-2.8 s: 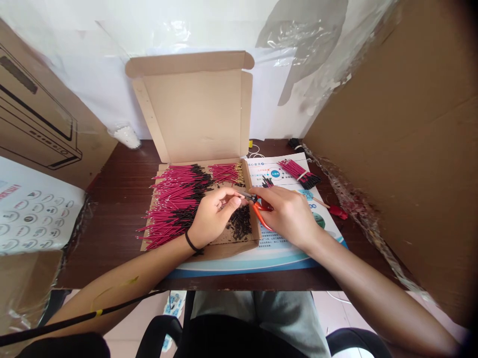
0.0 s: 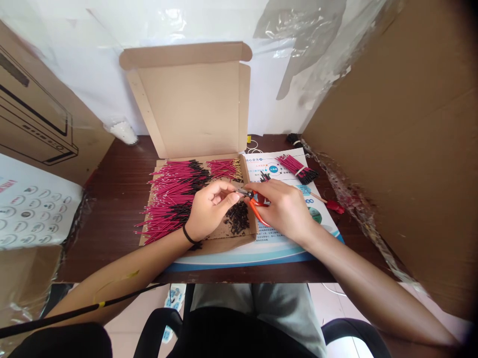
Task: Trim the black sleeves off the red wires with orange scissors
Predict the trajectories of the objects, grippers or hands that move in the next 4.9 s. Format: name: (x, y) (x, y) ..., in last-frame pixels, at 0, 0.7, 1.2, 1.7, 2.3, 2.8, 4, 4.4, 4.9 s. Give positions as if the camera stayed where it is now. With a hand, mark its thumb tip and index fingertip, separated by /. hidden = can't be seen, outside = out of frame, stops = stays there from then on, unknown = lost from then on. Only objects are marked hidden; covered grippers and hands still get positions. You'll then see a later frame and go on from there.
left hand: (240, 194)/(236, 193) (243, 197)/(238, 197) (242, 196)/(236, 195) (243, 197)/(238, 197) (243, 196)/(236, 195) (229, 188)/(227, 197) (238, 193)/(234, 193) stops
right hand: (249, 196)/(245, 187) (249, 199)/(245, 191) (249, 198)/(244, 189) (250, 199)/(251, 201) (252, 195)/(247, 186) (256, 193)/(249, 174) (242, 203)/(246, 190) stops

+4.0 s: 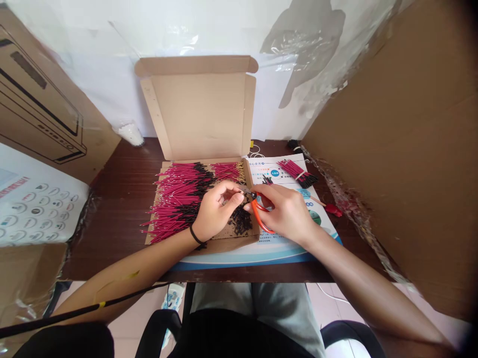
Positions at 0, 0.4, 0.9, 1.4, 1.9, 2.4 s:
orange-handled scissors: (256, 203) (256, 206) (257, 207) (260, 202) (262, 201) (279, 190)
red wire with black sleeve: (236, 193) (237, 194) (237, 195) (242, 197) (244, 205) (221, 180)
left hand: (244, 194)/(239, 194) (243, 194)/(240, 195) (245, 194)/(242, 196) (249, 197)/(246, 198) (243, 190)/(237, 192) (223, 173)/(228, 188)
right hand: (247, 204)/(250, 192) (247, 205)/(248, 193) (249, 204)/(247, 192) (256, 196)/(259, 199) (254, 199)/(248, 193) (271, 188)/(266, 177)

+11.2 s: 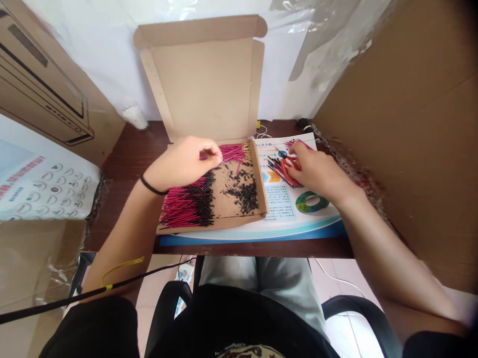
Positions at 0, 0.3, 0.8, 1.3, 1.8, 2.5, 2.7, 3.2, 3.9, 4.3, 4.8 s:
orange-handled scissors: (288, 166) (279, 154) (263, 173) (261, 181) (259, 182) (260, 185) (260, 182) (261, 183) (261, 182) (262, 183) (264, 180)
left hand: (222, 159)/(222, 163) (245, 162)/(245, 172) (243, 164)/(242, 168) (247, 168)/(245, 171) (247, 171)/(245, 174) (247, 173)/(246, 177) (248, 170)/(248, 174) (251, 170)/(250, 175) (247, 169)/(247, 174) (248, 169)/(247, 176) (244, 167)/(248, 176)
right hand: (289, 164)/(288, 154) (282, 155)/(277, 128) (255, 178)/(256, 164) (251, 182)/(255, 175) (248, 183)/(252, 175) (248, 186)/(254, 181) (249, 182)/(254, 178) (249, 182)/(253, 175) (251, 180)/(255, 175) (250, 182)/(254, 176) (255, 177)/(259, 176)

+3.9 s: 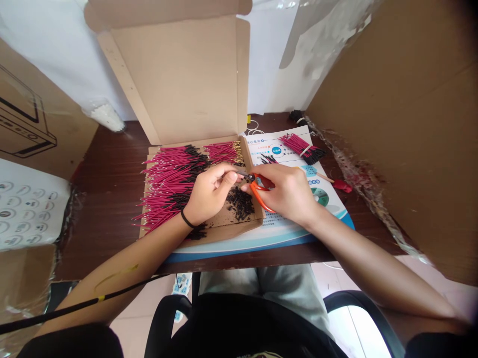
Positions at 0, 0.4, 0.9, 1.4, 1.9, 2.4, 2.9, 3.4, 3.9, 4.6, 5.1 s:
left hand: (240, 172)/(241, 177) (240, 173)/(240, 180) (236, 170)/(242, 180) (237, 170)/(231, 171) (239, 172)/(238, 176) stops

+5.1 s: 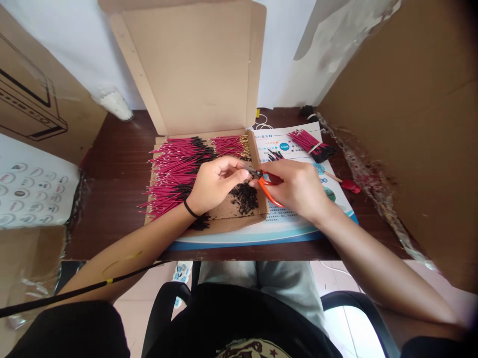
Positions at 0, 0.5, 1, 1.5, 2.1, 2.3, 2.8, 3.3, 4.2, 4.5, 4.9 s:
red wire with black sleeve: (243, 169) (243, 173) (249, 169) (230, 168) (238, 175) (237, 175) (239, 172) (235, 169) (238, 170) stops
left hand: (250, 172)/(246, 170) (246, 178)/(248, 180) (259, 168)/(254, 172) (240, 168)/(235, 170) (243, 176)/(241, 175) (244, 177)/(242, 176) (243, 169)/(244, 175) (241, 167)/(242, 174) (240, 168)/(241, 174) (241, 168)/(239, 172) (244, 170)/(240, 174)
right hand: (253, 179)/(257, 176) (260, 180)/(255, 178) (261, 175)/(260, 178) (253, 177)/(252, 167) (251, 181)/(249, 173) (250, 183)/(249, 175) (254, 178)/(254, 170) (252, 179)/(252, 171) (254, 175)/(253, 167) (250, 181)/(248, 173) (250, 181)/(249, 175)

